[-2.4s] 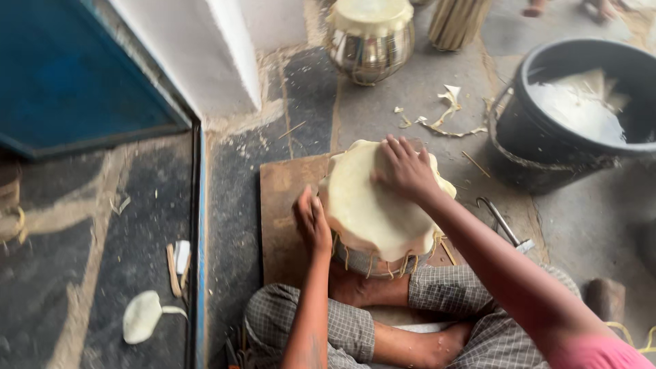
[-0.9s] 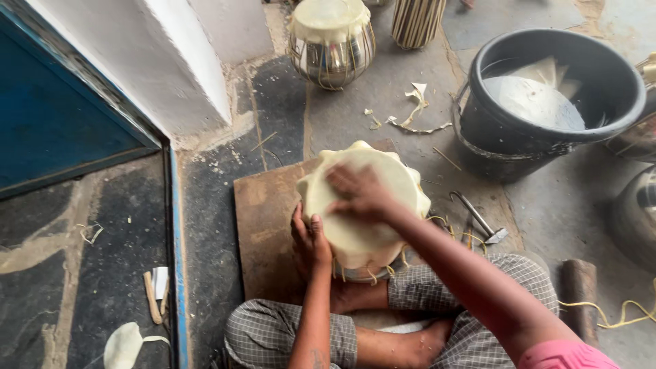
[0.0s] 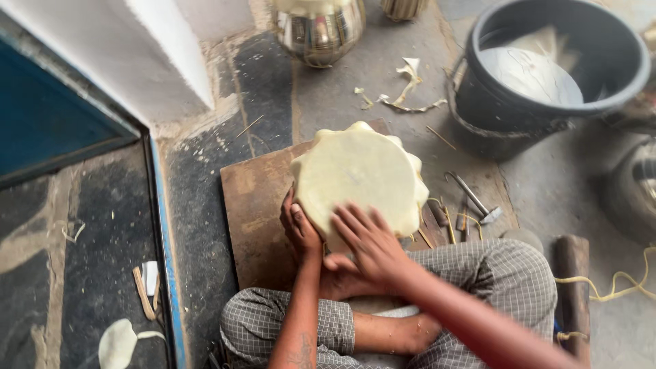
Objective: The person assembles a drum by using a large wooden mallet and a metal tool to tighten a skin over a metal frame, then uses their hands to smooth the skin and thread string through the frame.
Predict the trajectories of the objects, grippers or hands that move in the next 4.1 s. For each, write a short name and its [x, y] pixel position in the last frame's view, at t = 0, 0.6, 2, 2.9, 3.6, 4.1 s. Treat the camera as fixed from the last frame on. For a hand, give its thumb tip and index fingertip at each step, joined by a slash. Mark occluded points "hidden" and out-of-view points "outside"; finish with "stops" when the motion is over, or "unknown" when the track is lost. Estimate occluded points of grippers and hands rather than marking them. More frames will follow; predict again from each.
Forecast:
metal drum with cream skin head: [359, 190] [352, 199] [343, 165] [351, 161] stops
yellow lacing cord: [451, 220] [451, 220] [451, 220] [451, 220] [364, 225] [361, 201]
left hand: [296, 209]/[292, 193] [292, 207]/[287, 194] [368, 165]/[347, 129] [392, 138]/[362, 97] [401, 148]/[369, 113] [369, 215]/[375, 215]
right hand: [342, 254]/[353, 208] [347, 159]/[349, 144] [457, 294]/[448, 284] [411, 295]/[410, 284] [368, 265]/[365, 253] [398, 220]/[399, 209]

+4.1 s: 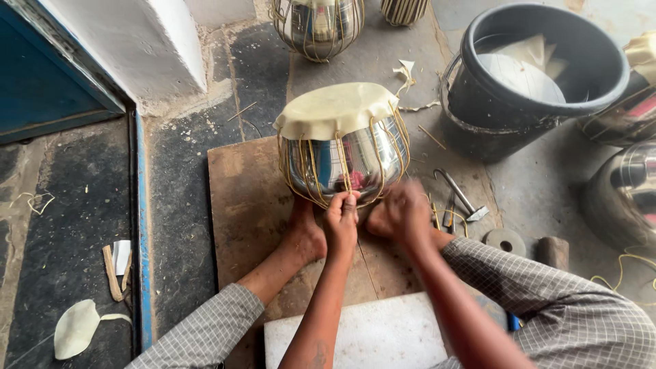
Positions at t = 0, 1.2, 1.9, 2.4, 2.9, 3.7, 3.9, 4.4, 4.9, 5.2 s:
yellow lacing cord: [345, 179] [345, 201] [353, 211] [368, 229] [364, 227] [334, 210] [333, 205] [342, 213] [377, 196] [369, 198]
left hand: [352, 196]/[358, 197] [355, 225]/[359, 230] [346, 216]/[346, 220] [360, 212]/[361, 219] [366, 201]/[354, 195] [343, 223]/[346, 223] [343, 213]/[345, 207] [351, 227]/[348, 225] [372, 225]/[365, 237] [378, 227]/[368, 220]
right hand: [380, 202]/[383, 191] [382, 168]/[376, 165] [363, 225]/[359, 234] [367, 249]/[362, 251] [360, 261]/[353, 246] [365, 200]/[376, 199] [362, 215]/[365, 212] [373, 220]/[370, 232] [366, 185]/[370, 183] [360, 175]/[371, 162]

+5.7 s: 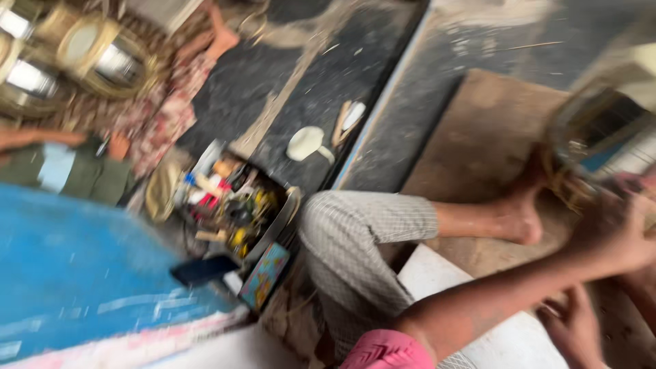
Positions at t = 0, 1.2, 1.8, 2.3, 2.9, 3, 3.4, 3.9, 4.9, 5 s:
metal drum with cream skin head: [609, 128] outside outside outside outside outside outside outside outside outside
yellow lacing cord: hidden [627, 258] outside [605, 267] [616, 244] [651, 246] [631, 270] [622, 274] [575, 252] [622, 254]
left hand: outside/[647, 209] [628, 219]/[617, 222] outside outside [604, 211]/[612, 218] [598, 210]/[603, 217] [602, 226]/[597, 222] [629, 251]/[621, 231] [604, 227]/[605, 236] [598, 224]/[600, 233]
right hand: [557, 301]/[572, 274] [585, 275]/[589, 270] [628, 292]/[622, 279] [570, 299]/[577, 282] [644, 244]/[652, 250] outside [585, 302]/[597, 314] outside [622, 250]/[628, 255] [603, 270]/[604, 270]

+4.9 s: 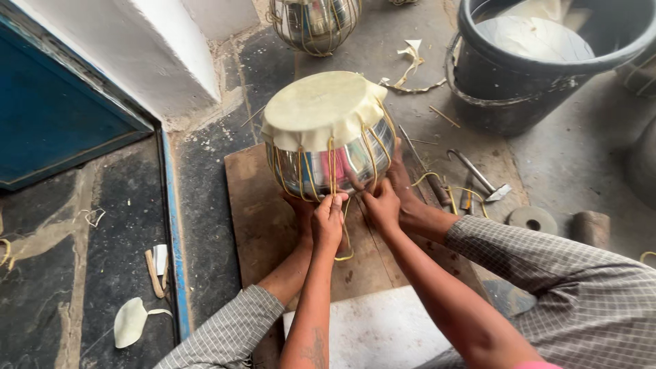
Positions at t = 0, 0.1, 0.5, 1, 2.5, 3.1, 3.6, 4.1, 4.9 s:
yellow lacing cord: [346, 220] [361, 202] [363, 221] [375, 220] [372, 196] [371, 240] [322, 184] [354, 240] [376, 219]
left hand: [338, 196]/[346, 199] [335, 197]/[343, 199] [346, 209]/[345, 209] [348, 206]/[343, 201] [325, 194]/[332, 191] [340, 204]/[339, 206] [327, 225]/[330, 208] [332, 195]/[339, 194] [345, 195]/[349, 198]
right hand: [366, 196]/[371, 195] [363, 219]/[365, 218] [358, 283]/[365, 271] [387, 296]/[371, 276] [370, 238]/[366, 229] [367, 304]/[378, 295] [348, 158]/[355, 145] [381, 284]/[362, 283] [367, 290]/[360, 271]

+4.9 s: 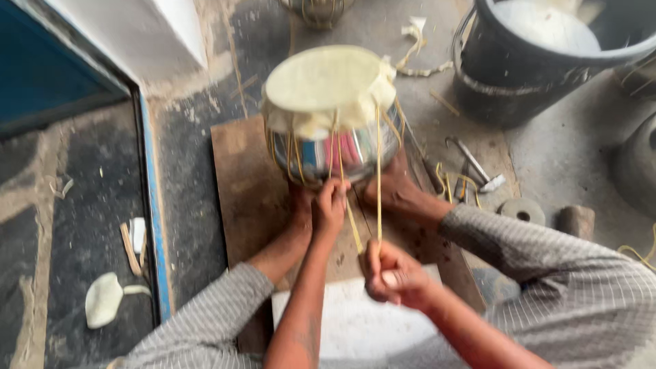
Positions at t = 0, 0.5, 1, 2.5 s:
yellow lacing cord: [377, 210] [367, 231] [342, 175] [385, 196]
left hand: [346, 184]/[348, 187] [346, 194]/[344, 195] [351, 222]/[349, 207] [334, 193]/[340, 193]
right hand: [366, 282]/[358, 262] [367, 316]/[382, 299] [381, 170]/[381, 155] [385, 270]/[378, 260]

